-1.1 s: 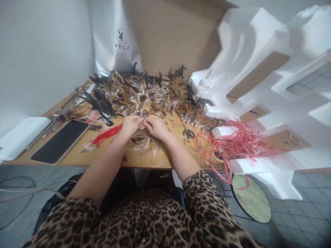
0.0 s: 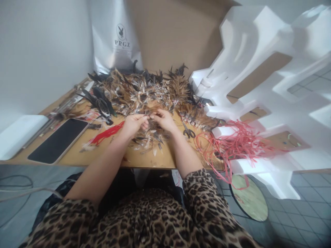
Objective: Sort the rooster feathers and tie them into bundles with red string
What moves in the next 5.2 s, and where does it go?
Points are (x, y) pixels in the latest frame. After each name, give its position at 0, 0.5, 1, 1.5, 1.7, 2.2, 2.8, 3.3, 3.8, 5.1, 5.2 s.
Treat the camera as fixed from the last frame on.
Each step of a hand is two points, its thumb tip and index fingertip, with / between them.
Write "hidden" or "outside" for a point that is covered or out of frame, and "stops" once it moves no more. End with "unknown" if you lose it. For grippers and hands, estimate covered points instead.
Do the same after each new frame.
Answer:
brown feather bundle: (151, 110) (146, 112) (159, 121) (150, 109) (150, 109) (149, 111) (148, 109) (152, 109) (152, 109) (149, 115) (148, 115)
left hand: (148, 118)/(148, 121) (146, 124)/(145, 127) (152, 129)/(152, 131) (147, 123)/(147, 122) (149, 121)/(150, 122) (147, 119)/(147, 122) (140, 111)/(139, 113) (153, 122)/(149, 121) (151, 121)/(150, 122) (149, 121)/(147, 122) (149, 122)/(147, 122)
right hand: (150, 116)/(151, 118) (146, 121)/(147, 123) (153, 124)/(152, 122) (148, 118)/(148, 119) (150, 116)/(152, 118) (150, 118)/(153, 119) (149, 116)/(151, 118) (152, 114)/(155, 115) (152, 114)/(154, 116) (148, 122)/(151, 126) (148, 121)/(153, 126)

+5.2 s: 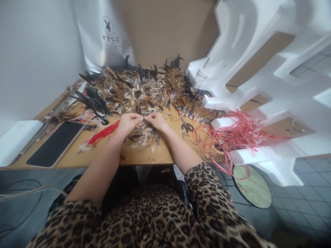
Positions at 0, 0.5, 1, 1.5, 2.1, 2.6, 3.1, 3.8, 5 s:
left hand: (145, 119)/(143, 119) (141, 118)/(141, 117) (131, 114)/(132, 111) (137, 115)/(136, 113) (144, 122)/(143, 121) (143, 120)/(142, 120) (142, 119)/(142, 119) (142, 119)/(140, 119) (144, 122)/(143, 120)
right hand: (144, 118)/(149, 123) (147, 117)/(147, 119) (139, 122)/(139, 122) (141, 121)/(140, 122) (144, 119)/(144, 120) (145, 119)/(142, 117) (146, 116)/(144, 118) (144, 118)/(143, 121) (145, 121)/(142, 119)

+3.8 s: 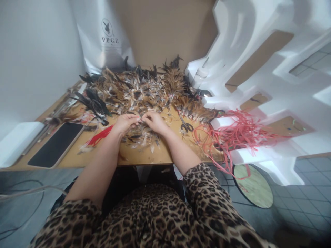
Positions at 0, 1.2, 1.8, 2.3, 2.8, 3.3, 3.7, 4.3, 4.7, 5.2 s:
brown feather bundle: (139, 112) (141, 111) (142, 112) (142, 112) (142, 112) (144, 112) (140, 107) (141, 105) (144, 105) (146, 105)
right hand: (143, 119)/(142, 121) (144, 121)/(141, 119) (143, 120)/(142, 122) (143, 121)/(141, 120) (145, 119)/(143, 120) (149, 115)/(149, 115) (145, 115)/(144, 114) (142, 119)/(139, 118) (145, 112)/(145, 114) (144, 114)/(148, 117)

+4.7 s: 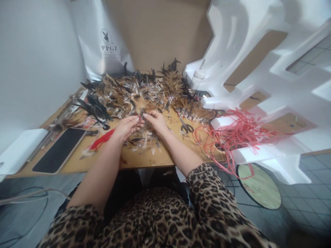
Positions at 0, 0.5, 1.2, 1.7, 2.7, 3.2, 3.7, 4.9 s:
right hand: (144, 115)/(145, 117) (144, 117)/(148, 119) (144, 119)/(146, 120) (144, 118)/(147, 119) (143, 119)/(145, 117) (143, 119)/(145, 117) (143, 119)/(146, 120) (157, 109)/(158, 110)

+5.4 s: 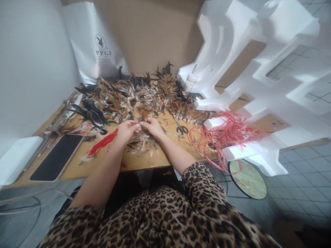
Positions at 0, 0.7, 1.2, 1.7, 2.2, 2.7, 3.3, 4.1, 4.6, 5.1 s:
brown feather bundle: (142, 115) (194, 103) (192, 114) (192, 113) (189, 113) (189, 113) hidden hidden hidden hidden
small brown and white feather bunch: hidden hidden hidden hidden hidden hidden hidden (138, 116) (136, 117) (128, 114)
left hand: (141, 124)/(137, 124) (139, 122)/(138, 121) (137, 121)/(137, 120) (135, 121)/(136, 119) (135, 120)/(135, 119) (130, 118)/(130, 117) (123, 117)/(124, 117) (134, 121)/(134, 120) (136, 123)/(135, 123) (131, 120)/(129, 119)
right hand: (140, 122)/(143, 124) (192, 109)/(193, 113) (190, 119)/(191, 122) (196, 114)/(195, 114) (197, 117)/(199, 116) (196, 105)/(201, 98) (144, 122)/(142, 123) (139, 118)/(143, 119) (138, 121)/(140, 122) unknown

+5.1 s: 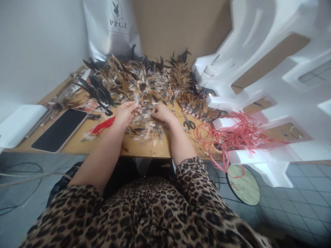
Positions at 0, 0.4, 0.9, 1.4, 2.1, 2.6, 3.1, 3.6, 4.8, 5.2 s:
small brown and white feather bunch: (137, 97) (138, 97) (143, 101) (145, 101) (139, 97) (139, 97) (138, 97) (136, 93) (142, 97) (144, 99)
left hand: (139, 104)/(137, 104) (140, 105)/(139, 105) (143, 108)/(141, 108) (144, 109)/(143, 108) (139, 105)/(138, 105) (140, 106)/(139, 106) (139, 105)/(138, 104) (138, 102)/(137, 102) (142, 106)/(142, 106) (145, 109)/(144, 108)

